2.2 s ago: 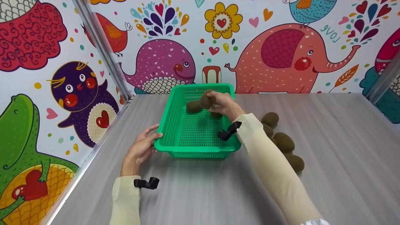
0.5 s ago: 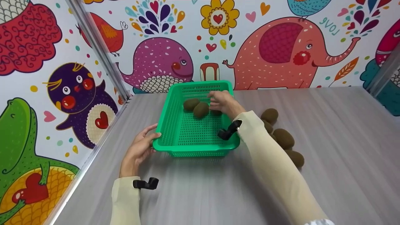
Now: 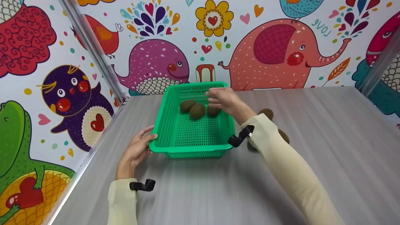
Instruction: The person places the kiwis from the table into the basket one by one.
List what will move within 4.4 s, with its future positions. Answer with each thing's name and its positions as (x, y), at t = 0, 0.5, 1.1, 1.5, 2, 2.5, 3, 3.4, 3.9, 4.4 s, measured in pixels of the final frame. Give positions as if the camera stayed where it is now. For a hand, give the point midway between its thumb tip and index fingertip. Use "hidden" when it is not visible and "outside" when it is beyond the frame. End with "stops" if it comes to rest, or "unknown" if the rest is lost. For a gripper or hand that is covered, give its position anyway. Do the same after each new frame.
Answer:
right hand: (207, 94) (221, 92) (233, 99) (250, 105) (266, 117) (280, 127) (288, 136) (291, 144) (289, 149) (285, 154)

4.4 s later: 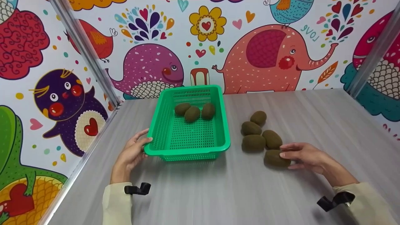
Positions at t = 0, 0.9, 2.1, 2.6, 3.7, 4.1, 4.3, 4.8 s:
brown kiwi: (277, 159) (276, 156) (268, 146) (257, 140) (231, 125) (219, 120) (214, 117) (205, 111)
right hand: (278, 154) (279, 156) (272, 144) (262, 138) (235, 122) (225, 117) (219, 115) (208, 109)

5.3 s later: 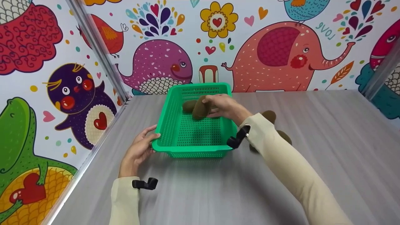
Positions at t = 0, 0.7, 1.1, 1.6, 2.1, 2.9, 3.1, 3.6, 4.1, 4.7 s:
brown kiwi: (201, 108) (194, 107) (189, 111) (186, 117) stops
right hand: (203, 104) (196, 103) (195, 106) (195, 109) (195, 105) (208, 108) (210, 111) (226, 111) (242, 109) (260, 104)

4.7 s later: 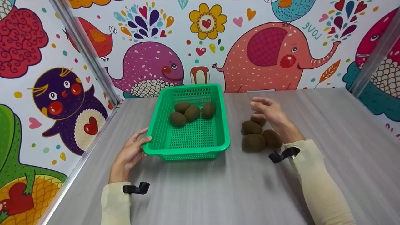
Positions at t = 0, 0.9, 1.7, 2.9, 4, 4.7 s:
brown kiwi: (258, 119) (258, 119) (258, 118) (258, 108) (238, 101) (219, 99)
right hand: (251, 104) (264, 107) (257, 118) (260, 108) (240, 97) (221, 94)

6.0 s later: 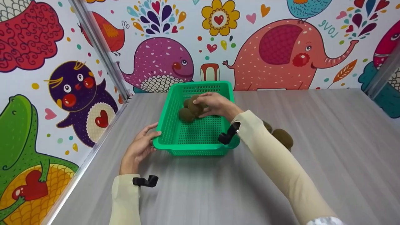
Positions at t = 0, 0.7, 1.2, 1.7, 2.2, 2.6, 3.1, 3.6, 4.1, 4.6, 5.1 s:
brown kiwi: (196, 106) (189, 116) (199, 131) stops
right hand: (194, 103) (187, 114) (186, 116) (187, 112) (209, 105) (228, 108) (245, 109) (252, 112) (258, 114) (259, 118) (258, 123)

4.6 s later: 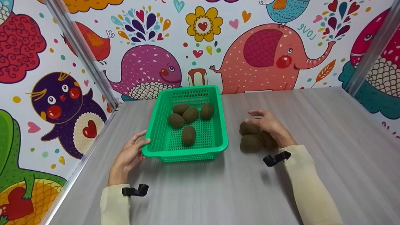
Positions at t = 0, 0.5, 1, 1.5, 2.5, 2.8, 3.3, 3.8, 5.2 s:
brown kiwi: (249, 129) (248, 128) (248, 127) (245, 121) (237, 116) (232, 117) (225, 110) (213, 107) (184, 122)
right hand: (247, 120) (246, 125) (245, 127) (243, 121) (237, 112) (233, 113) (228, 106) (214, 104) (181, 120)

